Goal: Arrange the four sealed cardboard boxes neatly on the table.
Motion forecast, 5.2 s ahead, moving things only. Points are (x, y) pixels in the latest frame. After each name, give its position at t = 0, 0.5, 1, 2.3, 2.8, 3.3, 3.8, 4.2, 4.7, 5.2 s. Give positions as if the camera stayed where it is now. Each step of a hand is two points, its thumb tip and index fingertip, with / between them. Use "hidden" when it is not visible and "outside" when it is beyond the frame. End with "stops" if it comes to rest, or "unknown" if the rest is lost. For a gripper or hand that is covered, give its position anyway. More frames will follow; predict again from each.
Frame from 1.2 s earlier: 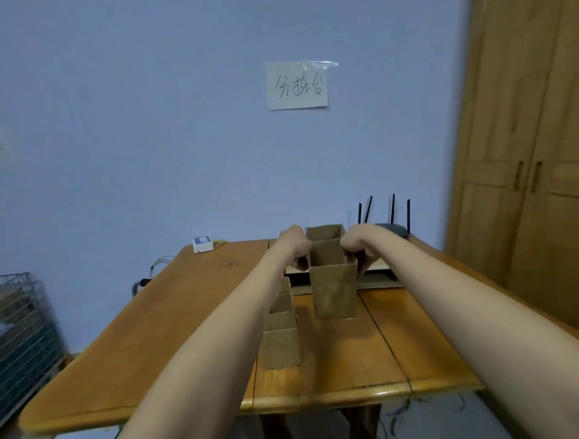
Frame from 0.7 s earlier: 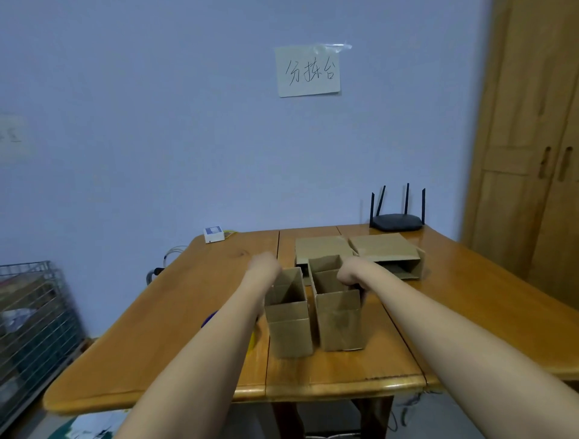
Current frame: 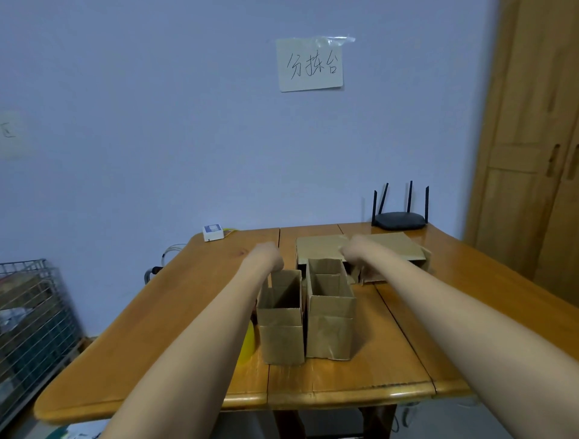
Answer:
medium brown cardboard box: (320, 251) (319, 237) (308, 234) (395, 288) (372, 311) stops
large brown cardboard box: (394, 253) (394, 253) (394, 253) (394, 253) (394, 253) (394, 253) (397, 253) (392, 254) (408, 227) (439, 231)
left hand: (271, 263)/(270, 259) (303, 260)/(299, 246) (290, 242)/(288, 240) (365, 243)/(356, 238) (339, 270)/(333, 263) (357, 247)/(350, 245) (388, 244)/(381, 229) (369, 257)/(360, 253) (384, 213)/(378, 209) (407, 219)/(401, 208)
right hand: (341, 249)/(352, 262) (340, 259)/(336, 249) (329, 244)/(325, 240) (415, 255)/(417, 254) (391, 288)/(394, 292) (414, 245)/(405, 242) (403, 251)/(402, 239) (402, 259)/(392, 245) (426, 217)/(422, 217) (466, 217)/(466, 213)

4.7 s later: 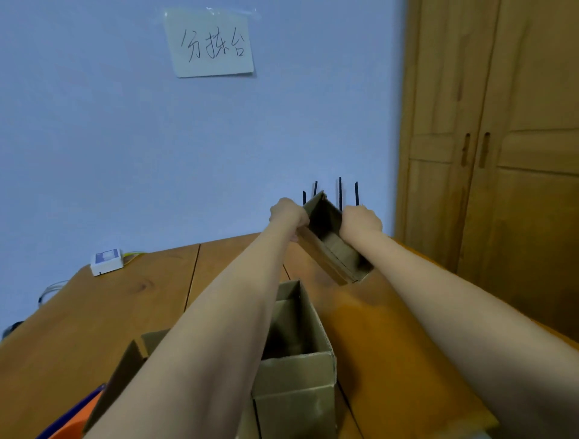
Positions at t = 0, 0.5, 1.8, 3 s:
smallest brown cardboard box: (131, 371) (131, 371) (131, 371) (139, 434)
large brown cardboard box: (333, 239) (366, 248) (358, 354) (354, 352)
left hand: (305, 224)/(297, 220) (327, 234)/(319, 220) (293, 305)/(287, 293) (103, 396)/(112, 393)
right hand: (351, 225)/(348, 225) (393, 226)/(393, 221) (373, 310)/(376, 313) (370, 304)/(366, 292)

